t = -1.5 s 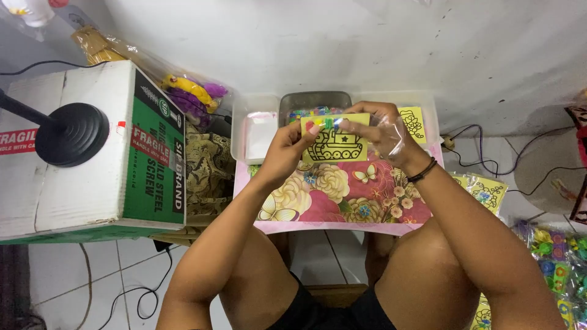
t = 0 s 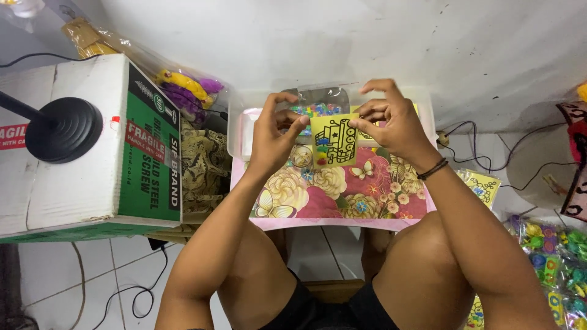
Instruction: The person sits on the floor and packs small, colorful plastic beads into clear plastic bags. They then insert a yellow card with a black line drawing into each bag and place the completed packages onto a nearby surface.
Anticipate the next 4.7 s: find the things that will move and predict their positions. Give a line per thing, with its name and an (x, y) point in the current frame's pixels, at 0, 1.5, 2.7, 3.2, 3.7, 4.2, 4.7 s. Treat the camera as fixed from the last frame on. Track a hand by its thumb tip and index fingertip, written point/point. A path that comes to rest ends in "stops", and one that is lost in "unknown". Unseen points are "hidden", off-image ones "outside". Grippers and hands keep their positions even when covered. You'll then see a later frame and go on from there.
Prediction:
bagged yellow tank card with beads: (334, 139) (340, 145) (343, 153) (343, 150) (341, 145) (345, 141) (348, 138)
left hand: (306, 118)/(297, 100) (313, 125)/(314, 106) (318, 128)/(321, 116) (321, 136)/(320, 116) (321, 133)/(317, 127) (310, 118)/(316, 126) (313, 123)/(313, 131)
right hand: (355, 123)/(365, 87) (355, 122)/(353, 120) (357, 130)/(354, 128) (358, 123)/(356, 126) (360, 123)/(361, 122) (365, 117)/(368, 119) (365, 114)/(369, 117)

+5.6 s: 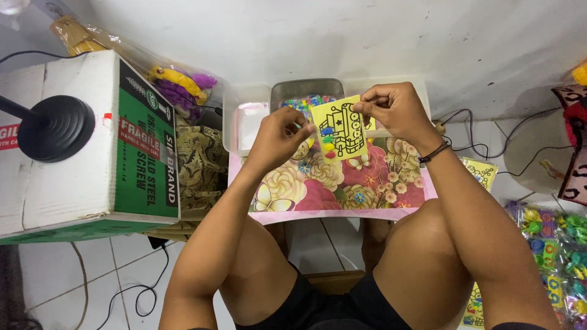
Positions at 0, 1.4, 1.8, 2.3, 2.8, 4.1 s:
bagged yellow tank card with beads: (339, 128) (375, 101) (484, 129) (504, 196) (483, 190) hidden
left hand: (312, 130)/(305, 130) (313, 138)/(308, 138) (309, 142)/(307, 138) (303, 149)/(297, 148) (302, 151)/(294, 149) (309, 168)/(305, 161)
right hand: (357, 105)/(359, 108) (396, 89)/(394, 83) (519, 122)/(518, 118) (531, 195)/(528, 192) (502, 190)/(501, 187) (444, 125)/(439, 123)

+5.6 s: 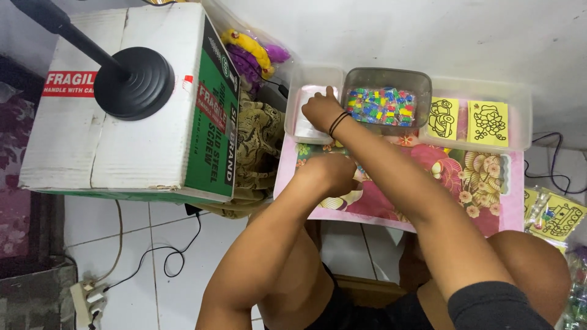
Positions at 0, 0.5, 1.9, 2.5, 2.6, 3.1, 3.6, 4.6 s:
clear plastic bag: (312, 112) (367, 111) (424, 139) (416, 153) (415, 154) (423, 148) (424, 152) (426, 137)
left hand: (357, 186)/(341, 181) (353, 153)/(360, 147) (403, 160)/(405, 157) (405, 161)/(402, 153) (395, 158)/(394, 156) (399, 154)/(391, 147) (416, 162)/(407, 153) (394, 159)/(396, 142)
right hand: (318, 114)/(315, 117) (377, 104)/(385, 105) (423, 164)/(422, 153) (430, 153)/(439, 147) (435, 148)/(441, 131) (453, 129)/(445, 137) (460, 124)/(429, 148) (435, 139)/(438, 129)

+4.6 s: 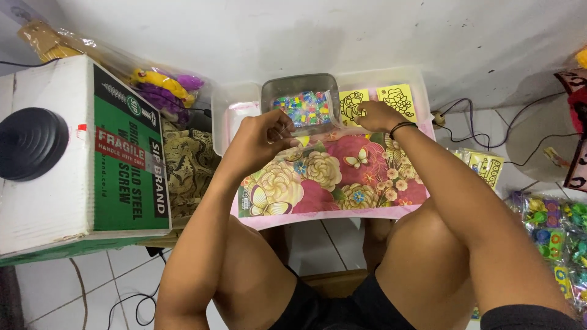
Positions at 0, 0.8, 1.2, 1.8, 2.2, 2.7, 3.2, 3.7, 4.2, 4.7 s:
yellow car drawing card: (353, 105) (354, 104) (353, 102) (365, 71) (348, 96) (338, 112) (322, 122) (298, 130) (298, 135) (301, 137)
left hand: (294, 147)/(291, 132) (292, 145)/(289, 130) (292, 146)/(288, 132) (290, 144)/(286, 132) (291, 146)/(288, 132) (291, 144)/(289, 133) (300, 142)/(296, 135) (298, 132)/(294, 126) (302, 144)/(300, 123) (297, 133)/(298, 110)
right hand: (355, 121)/(358, 112) (367, 114)/(367, 104) (366, 112)/(364, 104) (389, 63)/(380, 48) (371, 74)/(356, 65) (364, 79)/(348, 74) (349, 85)/(330, 83) (336, 99)/(314, 95) (333, 111)/(325, 104) (333, 120)/(330, 107)

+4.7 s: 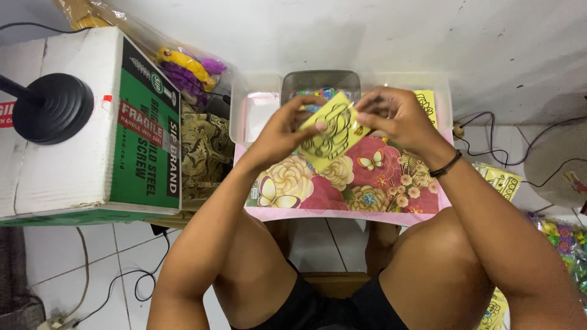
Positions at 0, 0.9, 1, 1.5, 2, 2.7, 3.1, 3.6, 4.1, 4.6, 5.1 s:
clear plastic bag: (339, 126) (330, 108) (330, 108) (331, 105) (329, 107) (327, 108) (327, 109) (329, 113) (332, 117) (334, 115) (329, 112)
yellow car drawing card: (332, 131) (319, 112) (320, 111) (319, 108) (318, 110) (314, 111) (313, 111) (316, 115) (319, 119) (322, 117) (317, 114)
left hand: (322, 127)/(325, 105) (292, 119)/(299, 117) (294, 119)/(303, 116) (296, 117)/(303, 103) (297, 118)/(301, 107) (294, 111)/(300, 100) (293, 110)/(300, 98) (299, 115)/(304, 100) (303, 122)/(307, 106) (307, 118)/(311, 101) (301, 114)/(306, 99)
right hand: (359, 118)/(357, 105) (373, 88)/(362, 102) (372, 87)/(357, 102) (377, 85)/(356, 94) (378, 83)/(355, 90) (379, 88)/(360, 99) (375, 93)/(355, 97) (373, 96)/(356, 103) (354, 118)/(352, 114) (349, 115)/(358, 115) (366, 98)/(365, 101)

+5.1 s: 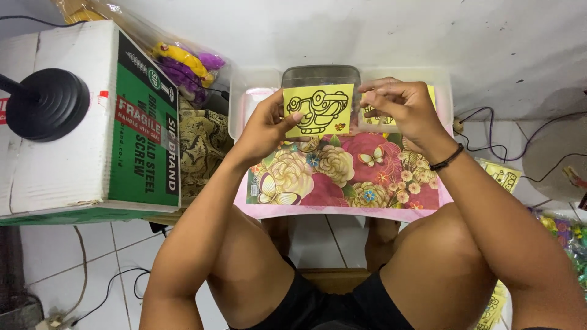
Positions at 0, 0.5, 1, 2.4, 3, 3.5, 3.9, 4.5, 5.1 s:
clear plastic bag: (330, 109) (306, 85) (303, 79) (311, 98) (321, 106) (328, 113) (328, 116) (328, 125) (335, 128)
yellow car drawing card: (317, 111) (293, 89) (290, 85) (293, 101) (307, 108) (319, 115) (317, 118) (316, 127) (326, 129)
small packet of colorful beads: hidden hidden hidden (367, 91) (355, 94) (342, 99) (343, 106) (323, 116) (323, 113)
left hand: (302, 112)/(307, 96) (276, 94)/(278, 76) (274, 95)/(272, 72) (279, 108)/(282, 93) (289, 113)/(292, 94) (303, 118)/(305, 101) (298, 120)/(302, 101) (306, 121)/(305, 111) (304, 117)/(313, 118)
right hand: (367, 95)/(366, 98) (397, 60)/(386, 74) (316, 106)/(321, 91) (375, 86)/(375, 70) (366, 89)/(375, 57) (348, 100)/(359, 69) (346, 109)/(351, 102) (342, 124)/(338, 108) (340, 121)/(341, 107)

